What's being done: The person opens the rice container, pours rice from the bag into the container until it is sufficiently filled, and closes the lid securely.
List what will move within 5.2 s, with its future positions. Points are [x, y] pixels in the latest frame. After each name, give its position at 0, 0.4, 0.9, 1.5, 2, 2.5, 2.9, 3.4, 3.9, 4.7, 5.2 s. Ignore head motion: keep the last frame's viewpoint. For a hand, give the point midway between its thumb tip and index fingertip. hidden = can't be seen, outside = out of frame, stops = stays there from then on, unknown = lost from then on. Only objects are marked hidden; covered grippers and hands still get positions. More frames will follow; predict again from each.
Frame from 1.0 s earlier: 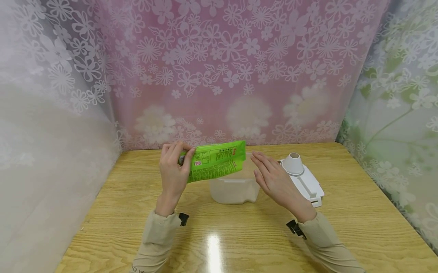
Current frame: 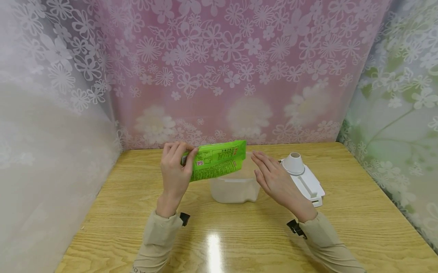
left hand: [201, 150] [202, 150] [200, 150] [205, 149] [205, 151] [204, 148] [205, 147] [205, 146] [206, 145] stops

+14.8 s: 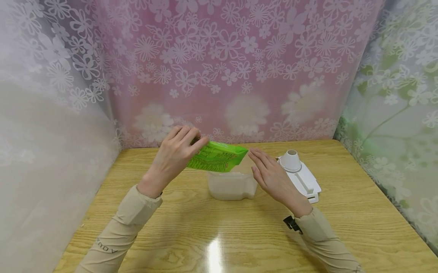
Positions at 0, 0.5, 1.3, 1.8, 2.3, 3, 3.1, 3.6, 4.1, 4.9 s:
green rice bag: [210, 155] [210, 155] [210, 153] [211, 153] [209, 155] [210, 153] [213, 154] [214, 156] [214, 159] [210, 165]
left hand: [207, 140] [209, 140] [209, 140] [209, 140] [207, 142] [199, 144] [199, 144] [195, 150] [193, 156] [191, 163]

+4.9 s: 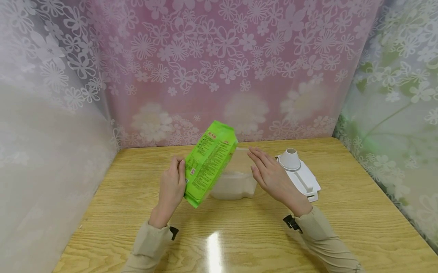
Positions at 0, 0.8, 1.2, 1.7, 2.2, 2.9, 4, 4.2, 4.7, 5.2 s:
green rice bag: [209, 164] [191, 160] [177, 157] [166, 156] [160, 160] [159, 166] [162, 174] [162, 174] [165, 172] [165, 172]
left hand: [190, 162] [175, 161] [163, 161] [155, 163] [150, 166] [152, 170] [153, 176] [151, 173] [160, 166] [168, 162]

